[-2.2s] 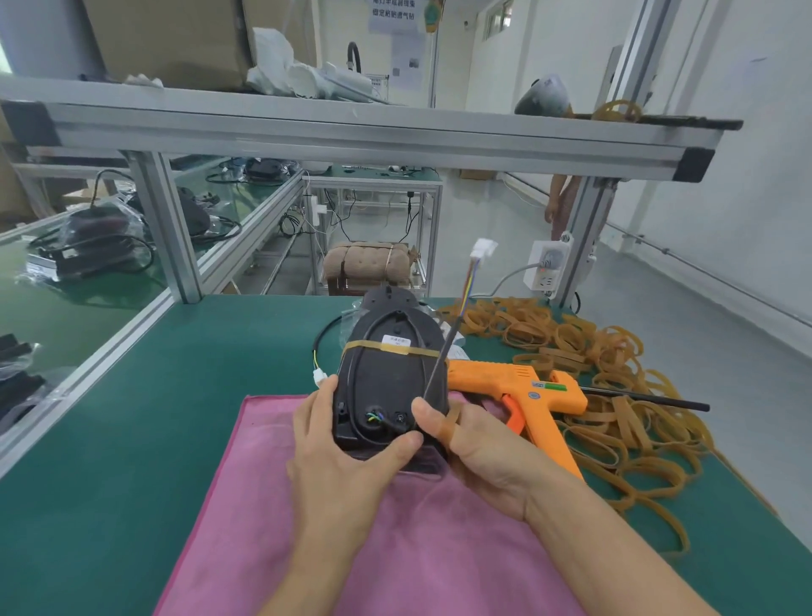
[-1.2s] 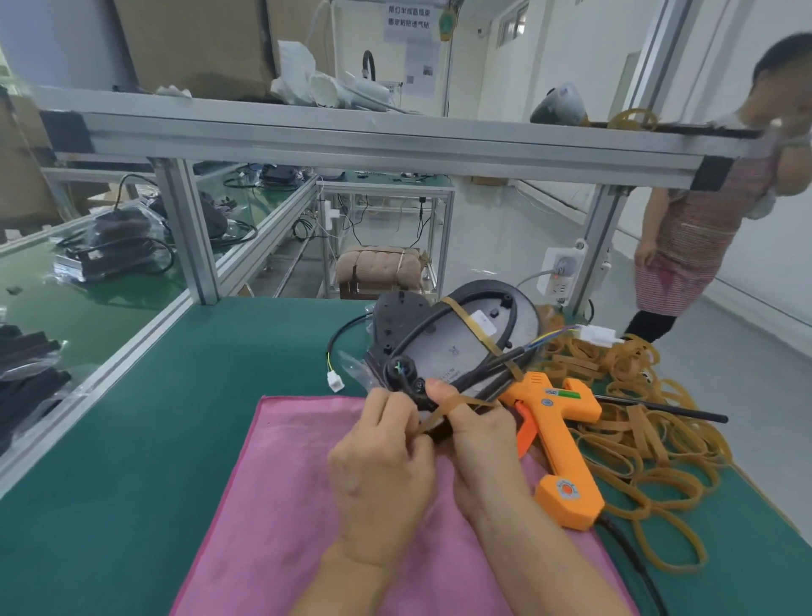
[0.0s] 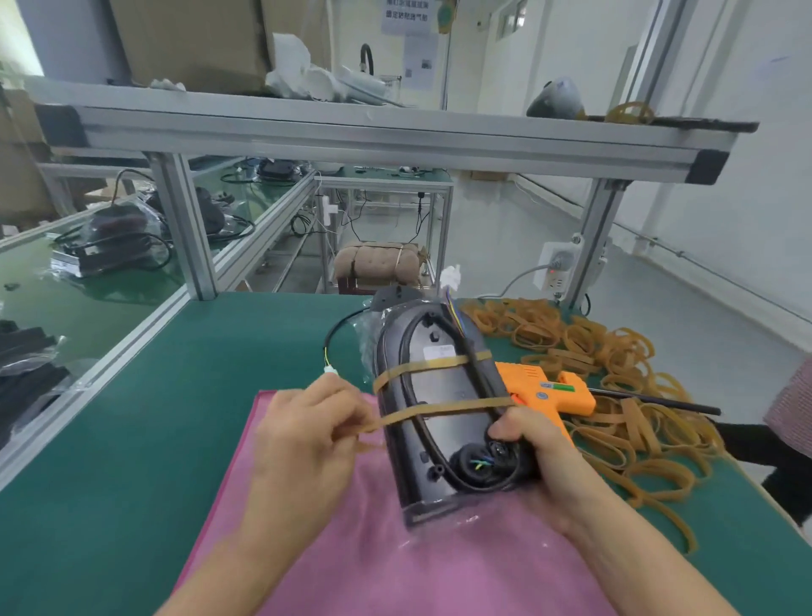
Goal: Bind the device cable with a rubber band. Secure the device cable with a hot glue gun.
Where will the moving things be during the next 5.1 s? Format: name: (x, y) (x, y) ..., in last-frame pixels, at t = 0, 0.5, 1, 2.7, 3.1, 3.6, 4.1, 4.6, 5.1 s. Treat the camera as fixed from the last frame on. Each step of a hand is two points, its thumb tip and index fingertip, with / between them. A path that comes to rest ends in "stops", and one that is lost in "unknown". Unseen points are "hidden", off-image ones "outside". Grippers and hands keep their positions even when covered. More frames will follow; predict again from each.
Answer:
black device with cable: (447, 406) (418, 409) (390, 405) (393, 439) (379, 432) stops
orange hot glue gun: (546, 394) (546, 394) (546, 394) (533, 396) (555, 369) (542, 373) (525, 379) stops
tan rubber band: (434, 410) (410, 421) (392, 414) (402, 438) (389, 430) (385, 431) (373, 431) stops
left hand: (340, 433)/(367, 434) (362, 462)/(340, 430) (313, 428)/(350, 389) (390, 439)/(388, 429) (372, 426)/(371, 412) (368, 415)/(358, 400) stops
right hand: (487, 444)/(466, 423) (464, 438)/(430, 414) (444, 428)/(415, 406) (526, 437)/(544, 409) (546, 428)/(546, 410) unknown

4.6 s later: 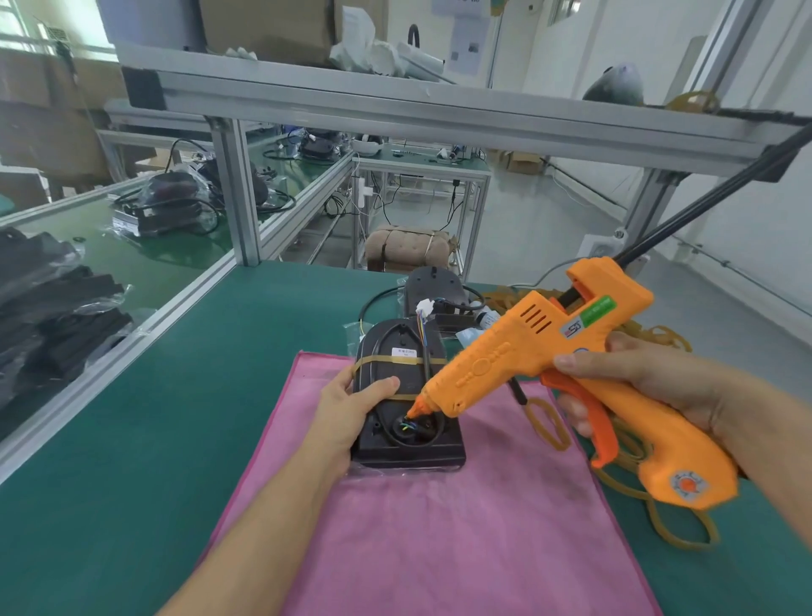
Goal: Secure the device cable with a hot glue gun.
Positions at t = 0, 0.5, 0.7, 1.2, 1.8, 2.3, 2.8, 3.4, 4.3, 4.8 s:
orange hot glue gun: (565, 349) (562, 347) (565, 344) (556, 340) (561, 344) (555, 347) (560, 346) (552, 343) (561, 347) (583, 357)
right hand: (545, 362)/(530, 364) (545, 357)/(526, 361) (552, 364)/(550, 364) (541, 360)/(535, 356) (546, 363)/(544, 367) (538, 360)/(519, 364) (551, 368)/(548, 361) (542, 367)/(532, 377) (551, 364)/(541, 357) unknown

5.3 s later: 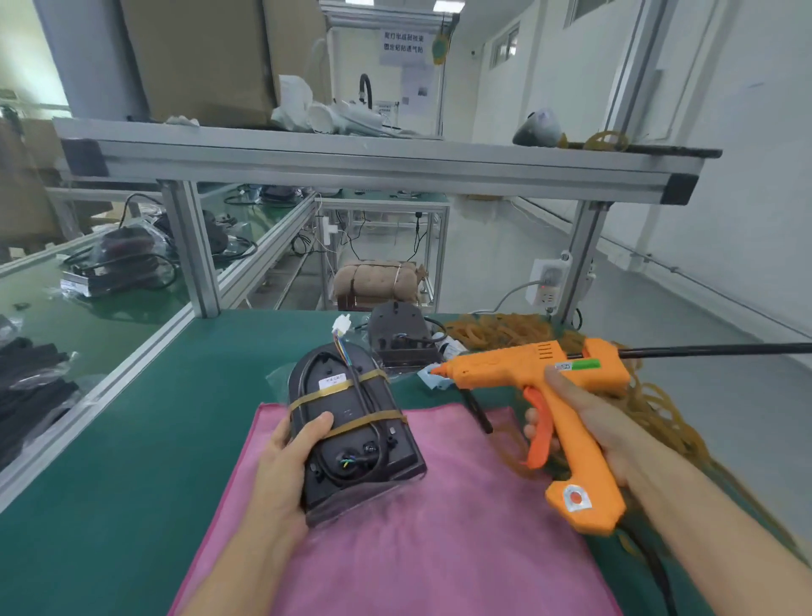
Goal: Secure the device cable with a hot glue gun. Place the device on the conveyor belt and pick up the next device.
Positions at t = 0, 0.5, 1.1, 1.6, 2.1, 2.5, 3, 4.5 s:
black device with cable: (351, 425) (365, 400) (309, 385) (184, 394) outside outside outside hidden
orange hot glue gun: (556, 387) (521, 419) (505, 397) stops
tan rubber band: (363, 420) (376, 404) (327, 379) (187, 394) outside outside hidden hidden
left hand: (335, 419)/(334, 403) (352, 399)/(344, 379) (303, 383)/(304, 371) (175, 417)/(172, 395) outside outside outside (390, 330)/(369, 349)
right hand: (529, 366)/(525, 392) (513, 410)/(535, 435) (334, 383)/(336, 379) (204, 382)/(225, 370) outside outside outside (378, 445)/(382, 449)

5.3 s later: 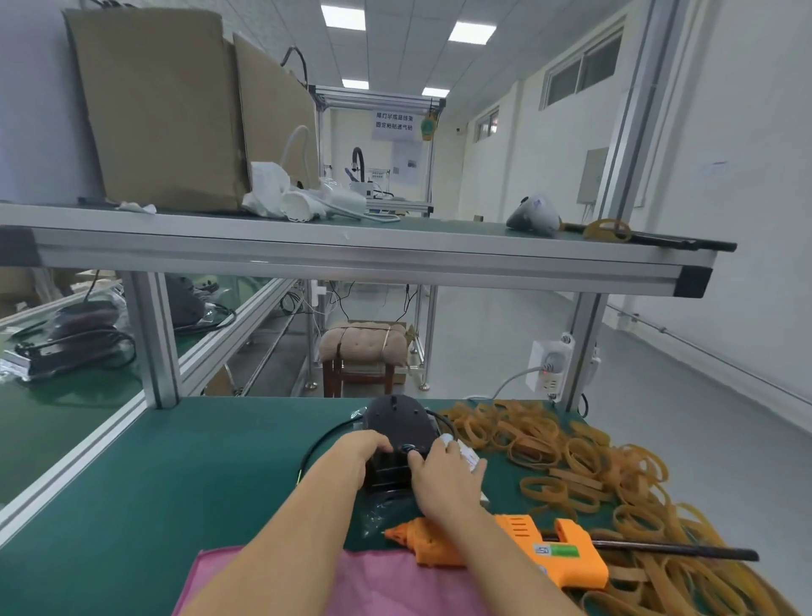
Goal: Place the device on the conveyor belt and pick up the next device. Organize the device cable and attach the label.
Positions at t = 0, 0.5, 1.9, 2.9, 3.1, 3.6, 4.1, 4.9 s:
black device with cable: (398, 438) (382, 432) (332, 577) (332, 577) (332, 577) (328, 604) (335, 606) (335, 602)
strip of label stickers: (462, 452) (462, 452) (455, 483) (469, 487) (465, 487) stops
small white label: hidden hidden hidden (477, 468) (497, 451) (355, 532) (327, 542) (333, 546)
left hand: (388, 456)/(384, 456) (358, 454)/(357, 454) (434, 510)/(433, 493) (483, 478)/(447, 489) (481, 490)/(445, 497) (286, 498)/(293, 463) (295, 547)/(292, 516) (298, 561)/(302, 574)
right hand: (419, 445)/(435, 438) (435, 430)/(442, 415) (478, 473)/(465, 465) (481, 470)/(475, 475) (502, 451)/(497, 462) (347, 521)/(368, 553) (322, 525)/(335, 551) (396, 595)/outside

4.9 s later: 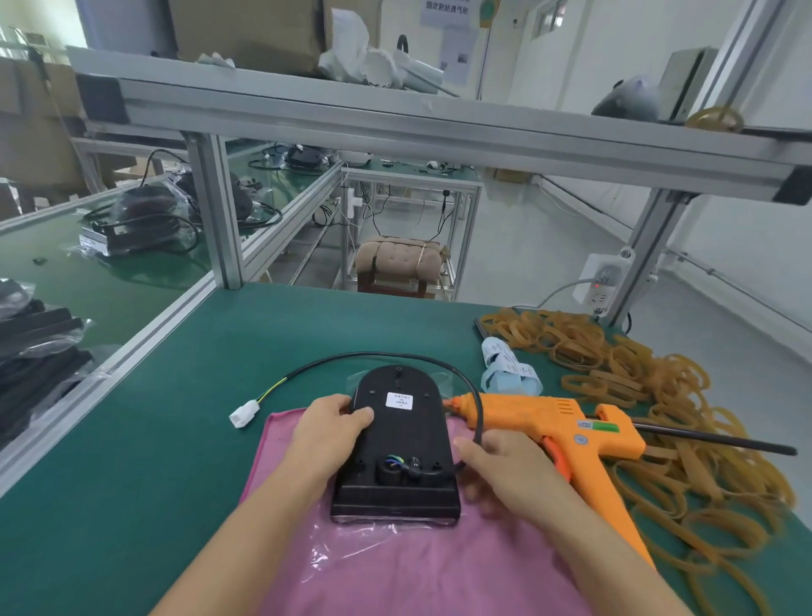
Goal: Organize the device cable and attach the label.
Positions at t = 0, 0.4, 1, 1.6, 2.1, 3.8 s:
black device with cable: (398, 445) (422, 457) (424, 441) (407, 457) (413, 453) (379, 460)
small white label: (400, 401) (427, 411) (431, 396) (402, 411) (406, 413) (385, 422)
left hand: (369, 410)/(372, 421) (390, 418)/(408, 418) (390, 406)/(393, 383) (438, 457)/(403, 399) (435, 467)/(417, 400) (480, 583)/(488, 598)
right hand: (455, 441)/(465, 480) (453, 427)/(455, 437) (446, 415)/(453, 424) (418, 419)/(419, 423) (417, 417)/(430, 394) (369, 466)/(378, 413)

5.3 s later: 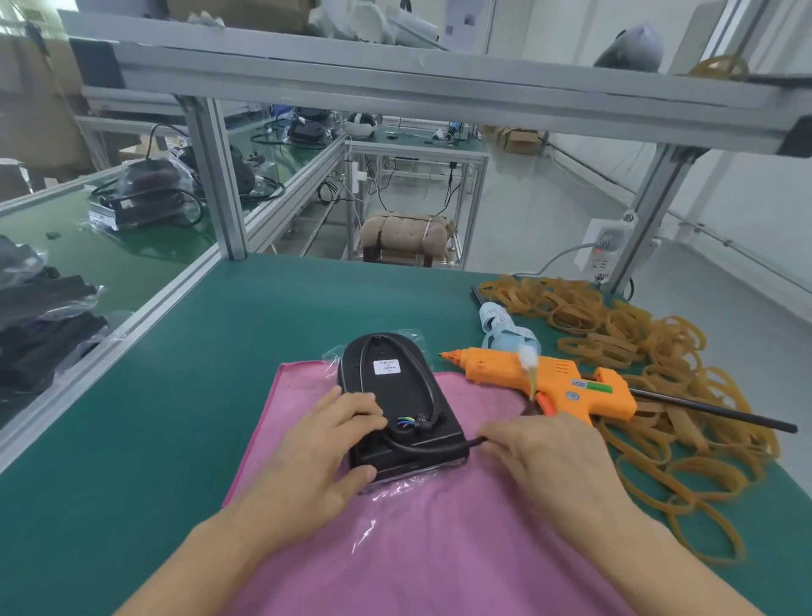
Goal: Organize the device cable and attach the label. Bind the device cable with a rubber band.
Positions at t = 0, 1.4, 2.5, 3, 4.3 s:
tan rubber band: hidden hidden (444, 317) (473, 341) hidden
left hand: (374, 473)/(388, 427) (427, 380)/(450, 363) (382, 350)/(366, 358) (380, 332)/(371, 327) (453, 312)/(433, 311)
right hand: (470, 430)/(476, 437) (478, 356)/(468, 364) (450, 320)/(432, 302) (459, 306)/(442, 341) (411, 351)/(408, 341)

